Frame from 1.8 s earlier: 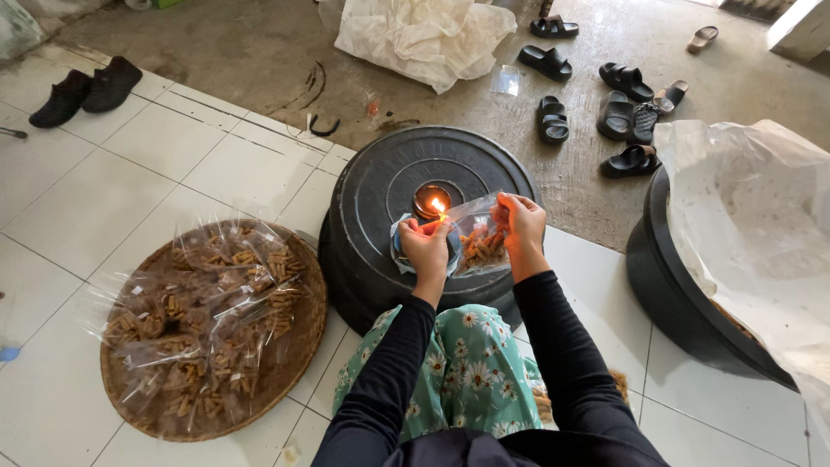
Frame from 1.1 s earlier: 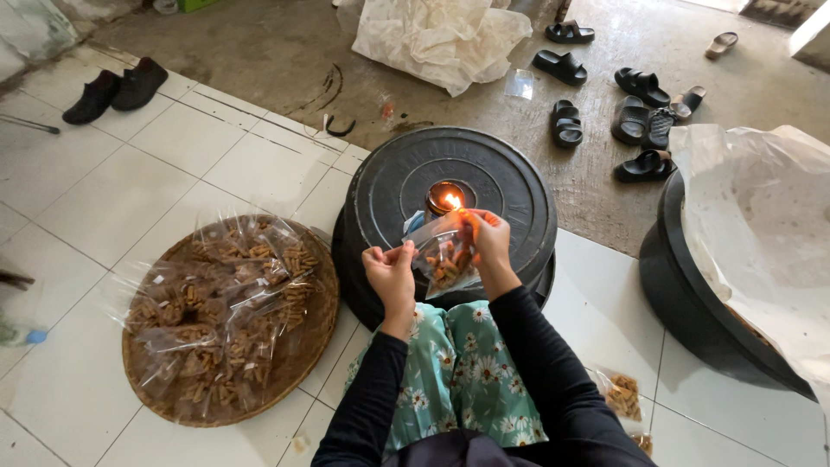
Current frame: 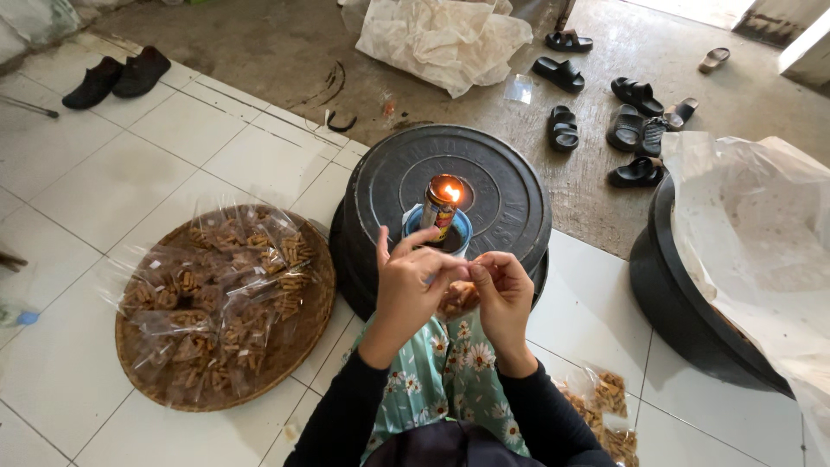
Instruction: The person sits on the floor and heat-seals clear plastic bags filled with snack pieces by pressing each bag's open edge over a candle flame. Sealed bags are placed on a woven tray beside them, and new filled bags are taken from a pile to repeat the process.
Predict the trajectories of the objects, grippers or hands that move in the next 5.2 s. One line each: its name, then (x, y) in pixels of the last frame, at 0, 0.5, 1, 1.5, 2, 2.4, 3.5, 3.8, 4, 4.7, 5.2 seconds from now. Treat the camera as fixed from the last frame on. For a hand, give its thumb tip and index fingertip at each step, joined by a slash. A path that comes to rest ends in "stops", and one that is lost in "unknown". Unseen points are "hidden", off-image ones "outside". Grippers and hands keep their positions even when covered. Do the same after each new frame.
clear plastic bag of snack sticks: (456, 294) (458, 302) (463, 306) (472, 331) (477, 354) (546, 350) hidden hidden hidden hidden hidden
clear plastic bag of snack sticks: hidden hidden hidden hidden hidden hidden (245, 333) (245, 333) (242, 326) (286, 294) (417, 307)
left hand: (462, 271)/(461, 265) (462, 276)/(432, 222) (459, 281)/(466, 278) (462, 318)/(467, 306) (466, 328)/(480, 302) (408, 311)/(408, 297) (294, 336)/(260, 304) (267, 322)/(261, 301) (253, 318)/(253, 318) (282, 300)/(294, 281) (414, 270)/(390, 244)
right hand: (477, 265)/(478, 262) (472, 272)/(472, 269) (475, 293)/(476, 276) (484, 339)/(484, 303) (521, 339)/(497, 325) (599, 331)/(585, 322) (604, 376)/(609, 376) (584, 363)/(589, 363) (571, 358)/(576, 358) (517, 291)/(519, 276) (452, 270)/(437, 256)

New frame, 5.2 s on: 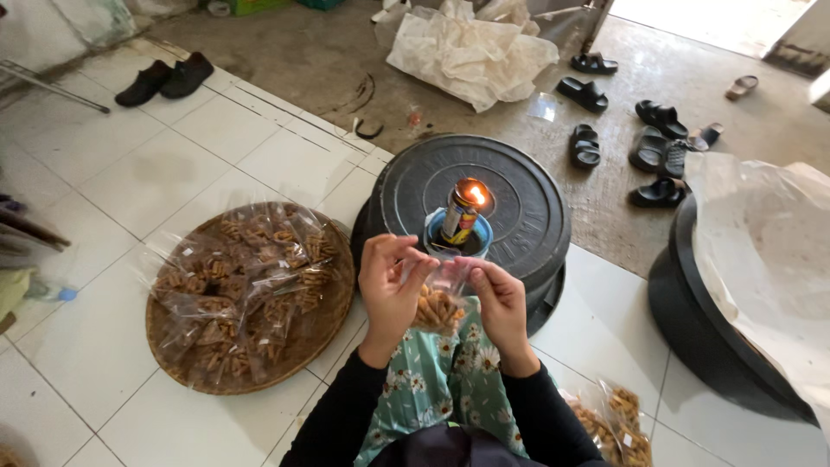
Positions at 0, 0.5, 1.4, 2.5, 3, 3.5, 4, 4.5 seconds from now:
clear plastic bag of snack sticks: (437, 301) (457, 281) (466, 288) (468, 291) (464, 286) (459, 303) stops
left hand: (436, 264)/(415, 238) (470, 311)/(448, 261) (461, 309)/(458, 278) (447, 267)/(454, 258) (443, 272)/(452, 257) (443, 282)/(443, 278) (480, 275)/(476, 272) (476, 280)/(472, 278)
right hand: (472, 268)/(458, 255) (475, 317)/(473, 276) (487, 302)/(483, 282) (507, 272)/(499, 264) (498, 275)/(495, 258) (491, 285)/(492, 280) (490, 280)/(489, 271) (487, 281)/(487, 280)

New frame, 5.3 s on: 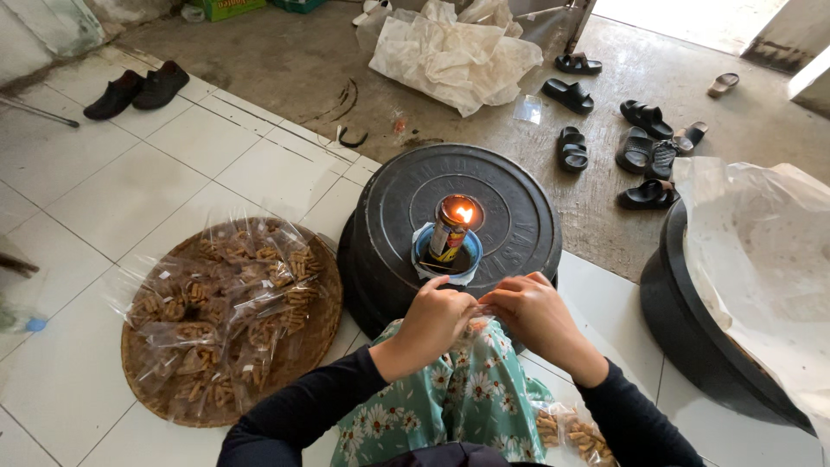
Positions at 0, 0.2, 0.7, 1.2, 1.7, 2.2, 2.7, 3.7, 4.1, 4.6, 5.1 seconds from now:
clear plastic bag of snack sticks: (475, 326) (474, 333) (467, 336) (472, 333) (481, 343) (477, 340) (466, 339) (476, 339) (461, 314) (462, 294) (464, 331)
left hand: (480, 317)/(472, 311) (481, 319)/(474, 311) (466, 307)/(466, 307) (428, 302)/(430, 303) (476, 331)/(477, 322) (469, 331)/(465, 325) (452, 326)/(447, 323) (472, 311)/(474, 314) (458, 275)/(457, 275) (444, 271)/(446, 271) (465, 320)/(463, 306)
right hand: (488, 312)/(488, 306) (487, 314)/(485, 305) (490, 309)/(489, 305) (509, 307)/(506, 303) (504, 324)/(503, 324) (487, 322)/(483, 320) (503, 316)/(504, 319) (500, 296)/(491, 301) (483, 275)/(473, 274) (478, 262)/(471, 263) (480, 306)/(473, 303)

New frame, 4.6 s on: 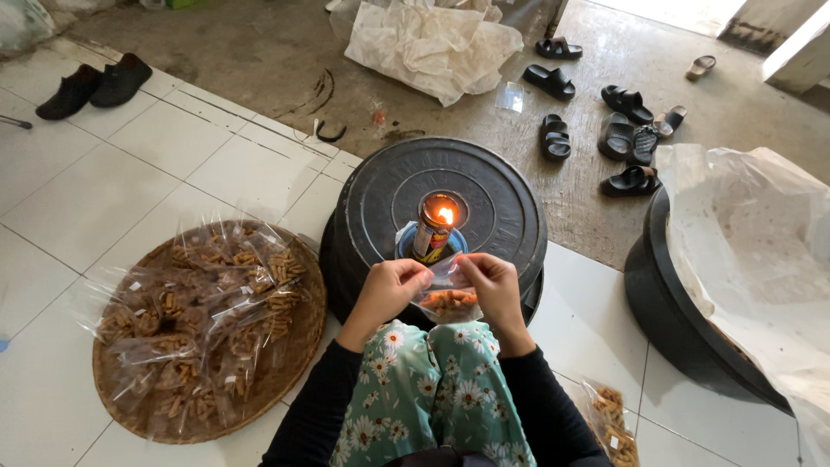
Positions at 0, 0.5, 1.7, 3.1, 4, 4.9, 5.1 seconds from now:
clear plastic bag of snack sticks: (449, 294) (451, 336) (448, 382) (448, 324) (453, 273) (462, 260) (466, 257)
left hand: (429, 273)/(431, 272) (452, 325)/(449, 311) (437, 325)/(438, 322) (444, 280)/(443, 278) (429, 242)/(430, 249) (434, 230)/(434, 234) (434, 231)/(432, 235)
right hand: (464, 261)/(457, 263) (467, 308)/(459, 305) (445, 327)/(448, 327) (463, 282)/(455, 282) (452, 228)/(451, 228) (468, 215)/(466, 216) (473, 212)/(471, 212)

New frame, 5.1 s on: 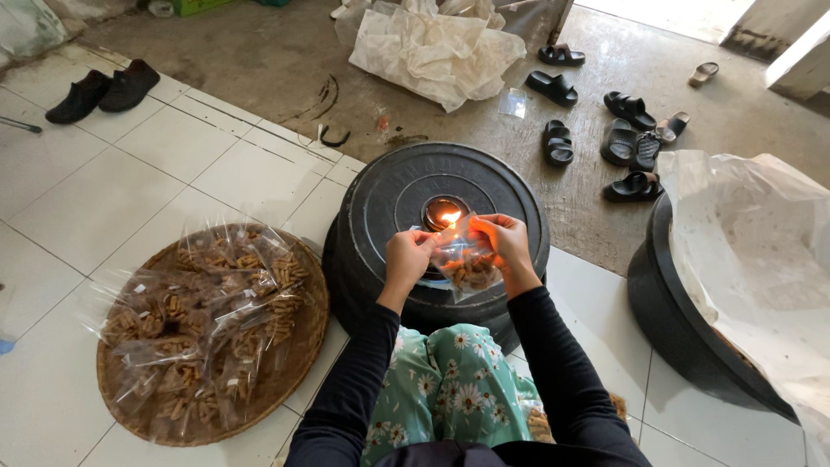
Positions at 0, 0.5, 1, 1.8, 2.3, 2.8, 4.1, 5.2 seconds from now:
clear plastic bag of snack sticks: (468, 261) (476, 257) (482, 256) (493, 251) (495, 251) (481, 253) (459, 261) (496, 251)
left hand: (437, 235)/(435, 239) (436, 239)/(435, 241) (441, 233)/(443, 238) (455, 225)/(458, 229) (452, 230)/(455, 229) (435, 237)/(437, 238) (417, 234)/(419, 234) (459, 218)/(462, 218)
right hand: (475, 216)/(473, 217) (485, 215)/(483, 217) (493, 210)/(491, 211) (508, 206)/(508, 206) (508, 204)/(506, 206) (490, 205)/(489, 207) (471, 213)/(470, 213) (517, 202)/(517, 203)

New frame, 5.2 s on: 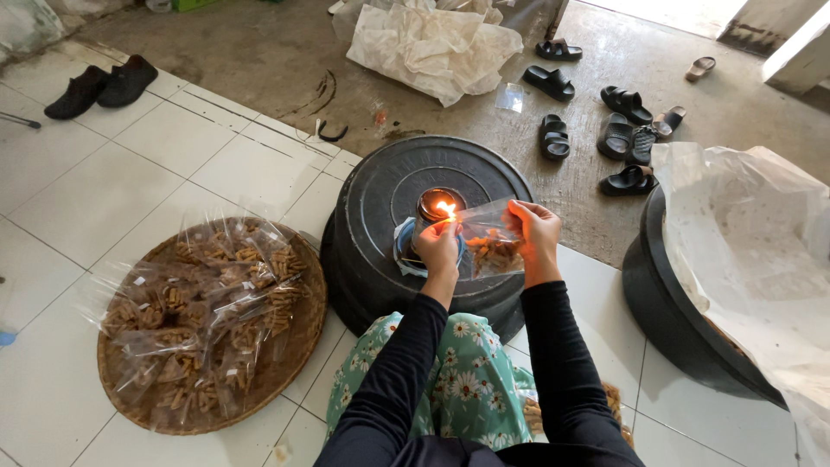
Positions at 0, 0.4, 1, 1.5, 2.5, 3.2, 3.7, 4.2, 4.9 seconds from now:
clear plastic bag of snack sticks: (492, 243) (469, 243) (448, 252) (474, 242) (445, 257) (446, 302) (476, 317) (545, 353) (605, 414)
left hand: (455, 211)/(458, 210) (426, 216)/(430, 217) (404, 229)/(406, 229) (436, 209)/(441, 211) (400, 235)/(402, 234) (393, 286)/(379, 256) (468, 304)/(471, 271) (569, 341)/(579, 323) (424, 301)/(433, 292)
right hand: (512, 194)/(512, 195) (484, 197)/(483, 200) (461, 207)/(459, 205) (490, 196)/(489, 197) (464, 215)/(461, 216) (481, 279)/(481, 275) (506, 295)/(510, 290) (563, 338)/(565, 334) (662, 385)/(657, 381)

